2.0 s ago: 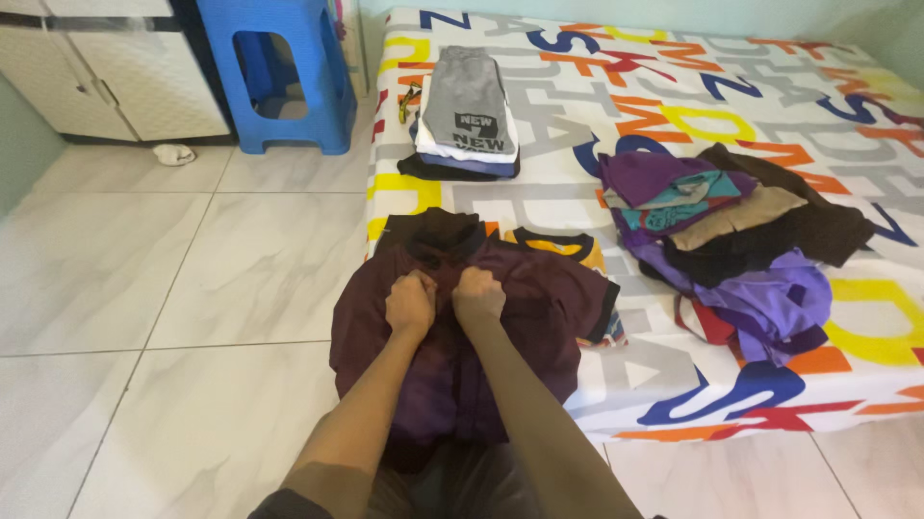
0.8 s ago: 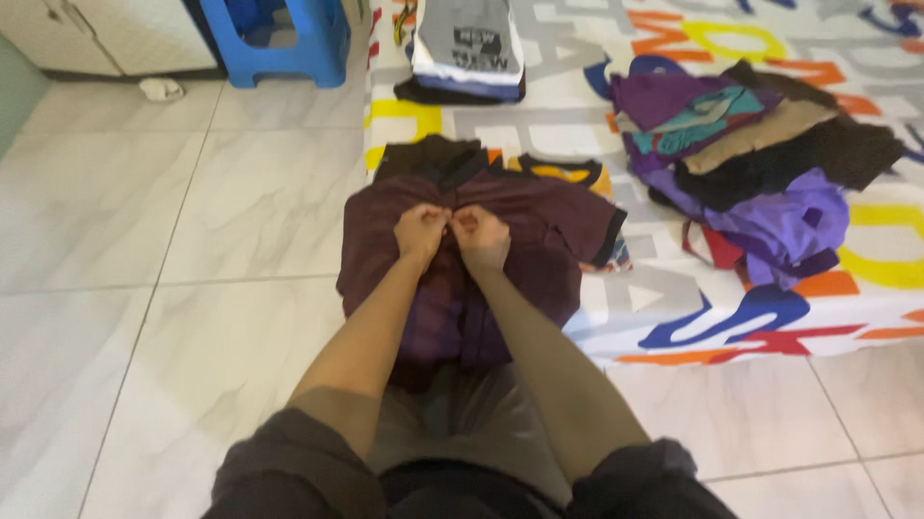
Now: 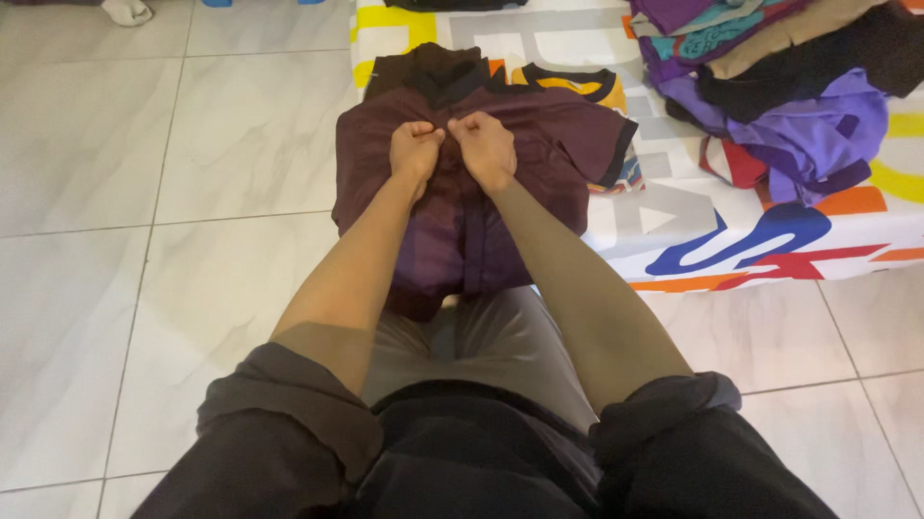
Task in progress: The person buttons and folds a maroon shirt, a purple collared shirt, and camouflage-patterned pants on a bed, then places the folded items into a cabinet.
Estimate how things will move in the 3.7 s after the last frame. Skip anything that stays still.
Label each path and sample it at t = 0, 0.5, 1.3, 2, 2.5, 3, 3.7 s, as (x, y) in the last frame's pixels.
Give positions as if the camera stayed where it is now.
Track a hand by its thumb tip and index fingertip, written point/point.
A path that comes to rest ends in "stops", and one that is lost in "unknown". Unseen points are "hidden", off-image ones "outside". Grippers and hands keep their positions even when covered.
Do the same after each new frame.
left hand: (441, 133)/(431, 128) (450, 149)/(436, 144) (447, 183)/(436, 171) (454, 160)/(456, 160) (458, 153)/(460, 156) (462, 155)/(459, 166) (451, 172)/(447, 173)
right hand: (453, 122)/(462, 128) (454, 184)/(476, 154) (472, 182)/(477, 170) (466, 167)/(472, 162) (475, 147)/(471, 156) (460, 162)/(471, 163) (456, 173)/(463, 169)

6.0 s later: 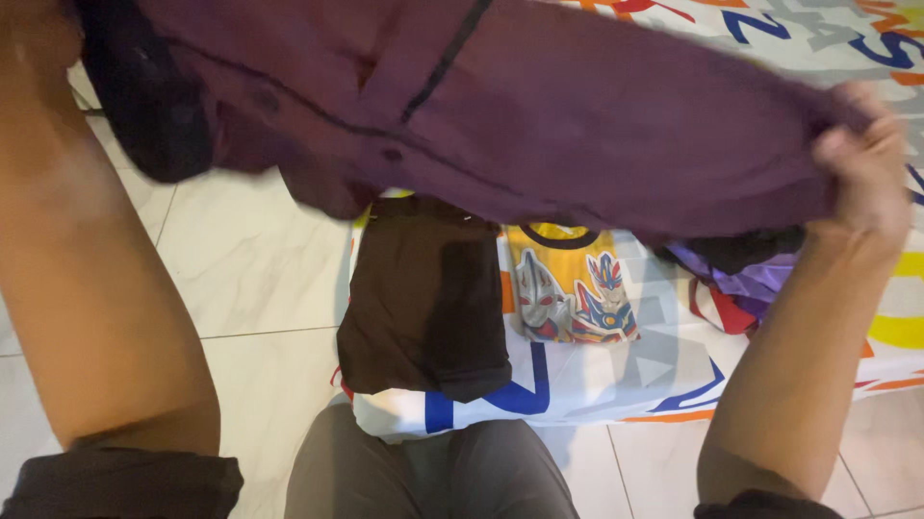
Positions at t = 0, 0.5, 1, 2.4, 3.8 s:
maroon button-up shirt: (476, 115) (478, 285) (498, 104) (495, 245) (497, 268)
right hand: (784, 146)/(792, 108) (619, 220)/(648, 191) (766, 92)/(756, 84) (483, 255)/(468, 252) (464, 215)/(476, 221)

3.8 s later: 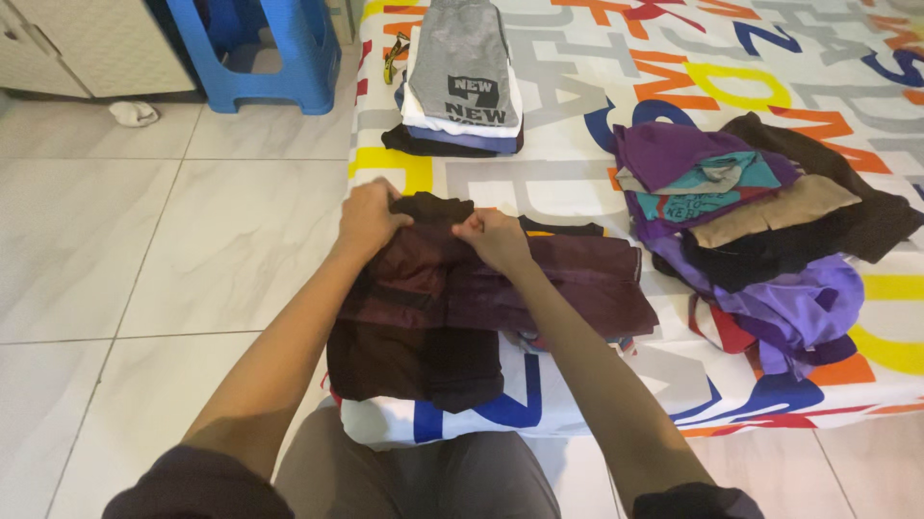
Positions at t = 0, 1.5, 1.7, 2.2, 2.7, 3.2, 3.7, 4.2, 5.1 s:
maroon button-up shirt: (491, 284) (487, 282) (487, 285) (491, 285) (491, 285) (416, 276) (419, 281) (423, 260) (568, 264)
left hand: (413, 224)/(397, 201) (442, 264)/(409, 220) (440, 267)/(401, 229) (511, 347)/(511, 271) (512, 329)/(522, 292) (333, 220)/(380, 228) (408, 222)/(404, 247) (360, 226)/(405, 228) (520, 249)/(515, 231)
right hand: (458, 228)/(471, 234) (543, 268)/(568, 239) (537, 274)/(569, 247) (557, 304)/(553, 297) (606, 286)/(580, 263) (385, 331)/(411, 259) (460, 269)/(486, 265) (431, 356)/(430, 339) (604, 250)/(635, 209)

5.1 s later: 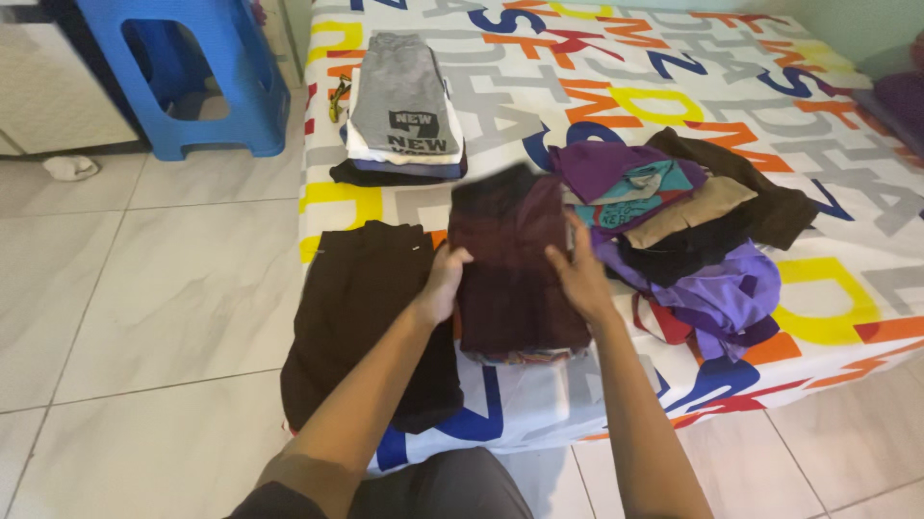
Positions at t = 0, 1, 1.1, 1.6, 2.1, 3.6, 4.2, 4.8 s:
maroon button-up shirt: (515, 267) (514, 290) stops
teal printed T-shirt: (635, 198) (634, 193) (636, 190) (625, 194) (628, 189) (496, 283) (509, 294) (516, 295)
dark purple garment: (602, 169) (602, 169) (602, 169) (602, 169) (602, 169) (602, 169) (602, 169) (624, 193)
left hand: (471, 258)/(467, 243) (511, 326)/(517, 283) (510, 328)/(516, 285) (508, 331)/(513, 286) (492, 293)/(503, 283) (467, 272)/(474, 275) (507, 301)/(484, 253) (527, 308)/(515, 268)
right hand: (546, 250)/(569, 211) (630, 221)/(626, 209) (632, 218)/(629, 210) (642, 240)/(637, 221) (635, 198)/(632, 197) (560, 271)/(555, 276) (548, 281)/(554, 254) (642, 212)/(673, 202)

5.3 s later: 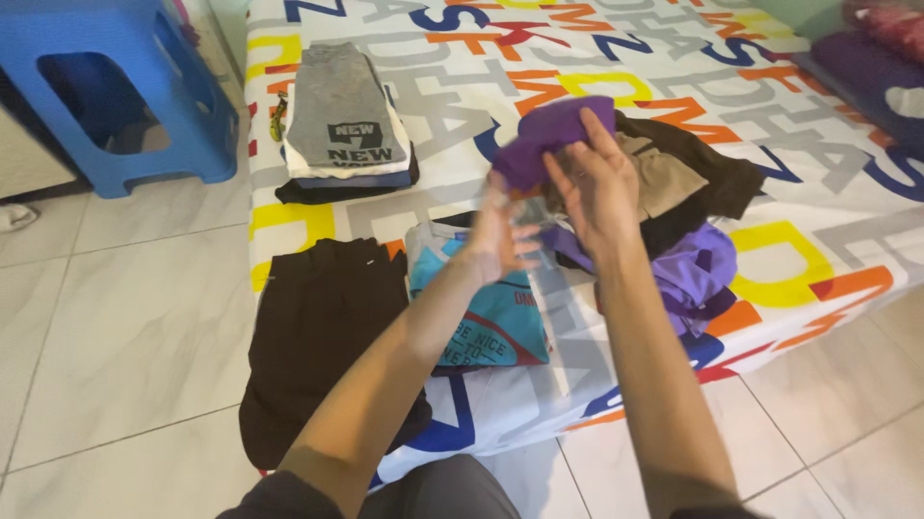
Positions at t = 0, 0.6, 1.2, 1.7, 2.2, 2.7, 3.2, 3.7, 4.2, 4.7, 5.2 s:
dark purple garment: (553, 140) (443, 206) (341, 192) (340, 336) (325, 341) (337, 348) stops
tan collared shirt: (661, 176) (661, 176) (661, 176) (661, 176) (661, 176) (604, 180) (597, 141) (354, 325) (337, 332) (425, 287) (468, 289)
left hand: (490, 196)/(525, 200) (383, 155)/(422, 155) (265, 156)/(237, 126) (340, 334)/(328, 291) (373, 300)/(349, 269) (397, 320)/(354, 269) (401, 304)/(360, 270) (336, 241)/(408, 214) (288, 275)/(320, 268) (406, 258)/(395, 243) (452, 264)/(399, 264)
right hand: (574, 157)/(579, 121) (539, 177)/(486, 168) (410, 179)/(396, 155) (336, 337)/(328, 298) (353, 348)/(363, 293) (637, 190)/(659, 202) (626, 123)/(645, 101) (444, 347)/(440, 305) (423, 276)/(439, 243) (482, 273)/(498, 226) (492, 265)/(524, 248)

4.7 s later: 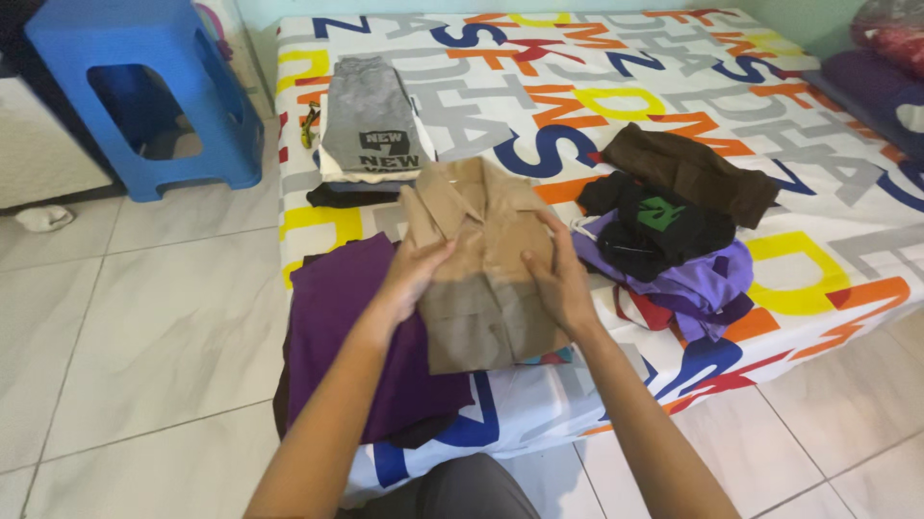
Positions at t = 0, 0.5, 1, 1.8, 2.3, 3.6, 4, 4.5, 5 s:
tan collared shirt: (482, 265) (507, 280) (508, 236) stops
stack of shorts with gray NEW YORK pair: (372, 128) (372, 128) (372, 128) (372, 128) (372, 128) (357, 92) (353, 113) (342, 275) (357, 294)
left hand: (451, 247)/(438, 234) (487, 258)/(435, 257) (499, 223)/(447, 201) (399, 281)/(373, 254) (409, 311)/(394, 285) (349, 128)/(357, 154) (317, 124)/(348, 162) (288, 272)/(316, 278) (342, 289)/(330, 269)
right hand: (524, 262)/(541, 218) (530, 258)/(558, 245) (518, 229)/(532, 194) (424, 334)/(440, 301) (426, 313)/(428, 287) (390, 128)/(391, 128) (410, 135)/(397, 148) (416, 258)/(410, 271) (386, 259)/(427, 209)

